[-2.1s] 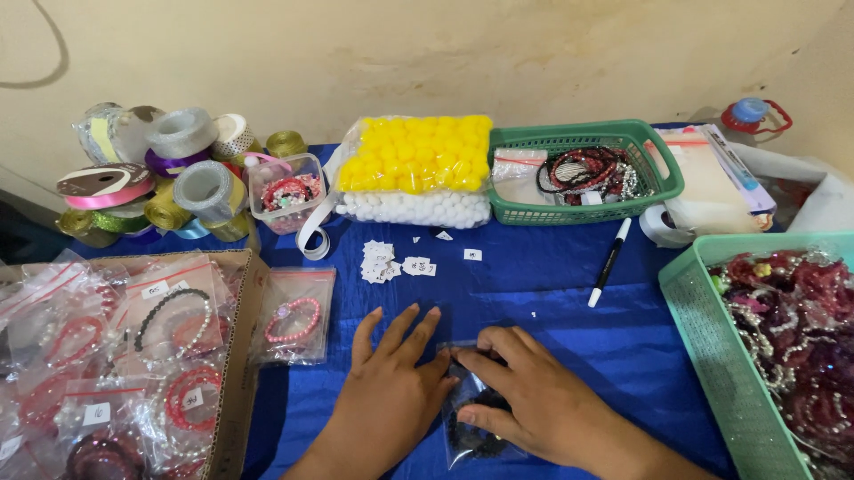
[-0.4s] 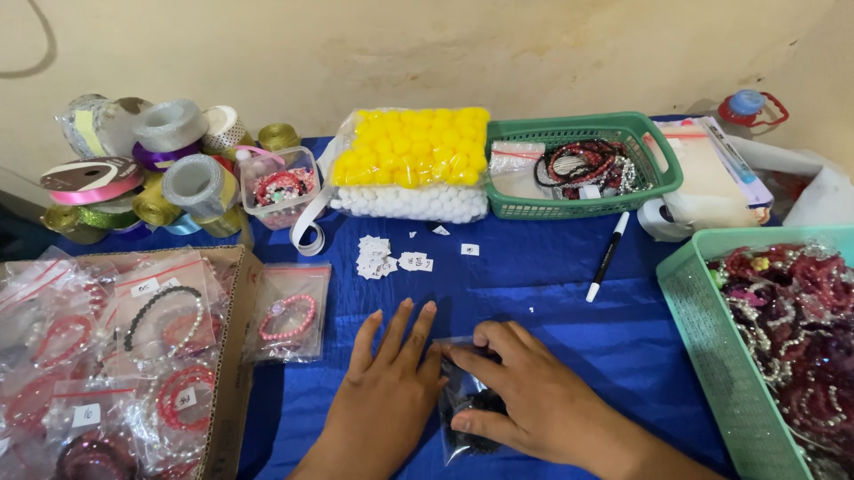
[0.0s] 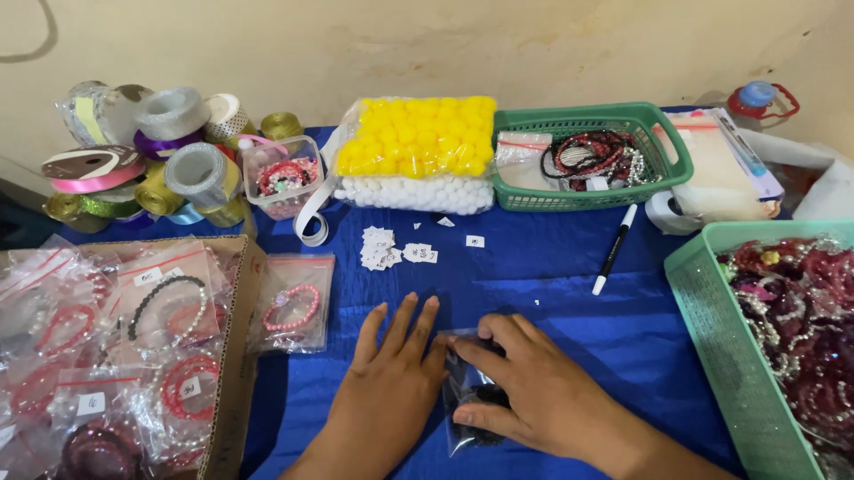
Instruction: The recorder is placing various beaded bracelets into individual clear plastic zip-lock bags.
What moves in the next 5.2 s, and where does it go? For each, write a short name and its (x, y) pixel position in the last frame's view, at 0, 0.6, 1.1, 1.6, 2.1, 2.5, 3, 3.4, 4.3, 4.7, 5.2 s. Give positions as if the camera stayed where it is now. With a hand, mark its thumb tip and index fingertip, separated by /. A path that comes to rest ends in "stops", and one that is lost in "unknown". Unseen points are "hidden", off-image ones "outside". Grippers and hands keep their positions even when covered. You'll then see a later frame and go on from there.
left hand: (439, 375)/(435, 337) (439, 375)/(443, 336) (438, 372)/(435, 343) (437, 372)/(437, 339) (443, 367)/(433, 339) (456, 362)/(436, 349) (460, 381)/(457, 360) (456, 399)/(459, 364) stops
right hand: (458, 421)/(457, 346) (450, 419)/(457, 350) (460, 423)/(459, 340) (450, 426)/(448, 346) (471, 407)/(467, 338) (478, 365)/(474, 341) (483, 388)/(476, 340) (488, 395)/(474, 342) (494, 380)/(479, 340) (508, 380)/(489, 342) (516, 376)/(496, 343)

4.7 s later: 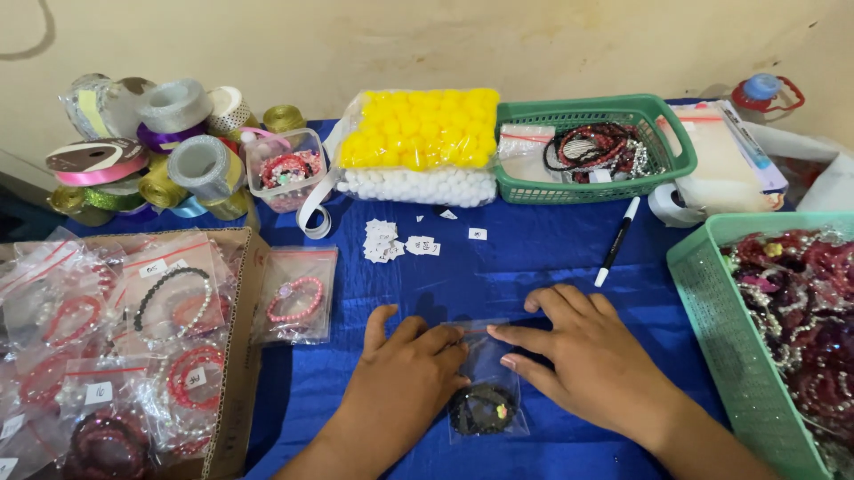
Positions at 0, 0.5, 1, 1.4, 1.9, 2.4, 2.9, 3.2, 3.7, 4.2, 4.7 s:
left hand: (459, 385)/(458, 355) (459, 386)/(460, 355) (460, 384)/(461, 358) (475, 353)/(461, 331) (473, 345)/(463, 335) (474, 349)/(469, 344) (465, 348)/(457, 345) (458, 350)/(449, 344) (454, 348)/(445, 345) stops
right hand: (510, 366)/(492, 328) (518, 362)/(498, 330) (529, 360)/(507, 330) (498, 343)/(506, 321) (494, 340)/(497, 323) (491, 347)/(496, 337) (497, 345)/(504, 335) (502, 344)/(506, 335) (509, 342)/(513, 331) stops

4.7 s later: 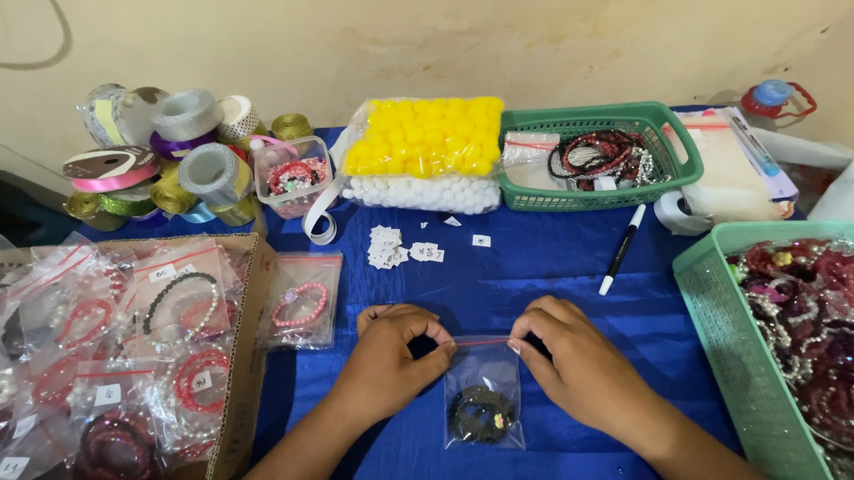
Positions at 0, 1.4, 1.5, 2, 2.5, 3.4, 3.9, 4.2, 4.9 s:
clear zip-lock bag with black beaded bracelet: (483, 392) (483, 381) (483, 381) (484, 381) (453, 357) (397, 341) (362, 326) stops
left hand: (451, 353)/(443, 352) (464, 373)/(468, 342) (461, 379)/(464, 343) (451, 397)/(461, 339) (412, 353)/(429, 314) (464, 384)/(438, 337) (401, 361)/(393, 312) (394, 359)/(386, 303) (401, 367)/(388, 303)
right hand: (514, 350)/(519, 339) (488, 374)/(490, 339) (489, 376)/(488, 336) (506, 376)/(488, 334) (498, 379)/(480, 350) (499, 366)/(489, 320) (497, 372)/(489, 325) (496, 372)/(486, 328) (492, 377)/(484, 331)

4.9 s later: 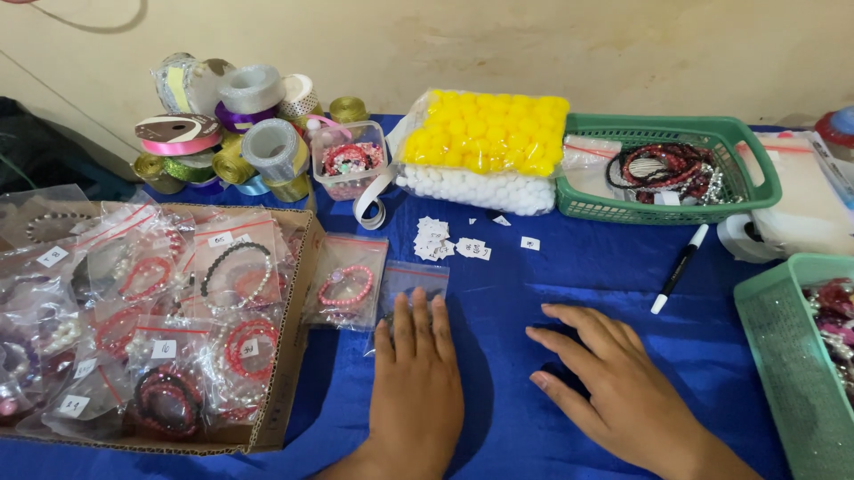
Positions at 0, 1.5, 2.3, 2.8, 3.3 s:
clear zip-lock bag with black beaded bracelet: (411, 311) (429, 306) (429, 306) (429, 306) (415, 290)
left hand: (443, 360)/(435, 295) (393, 277)/(401, 253) (399, 261)/(409, 262) (406, 270)/(409, 258) (465, 354)/(431, 300)

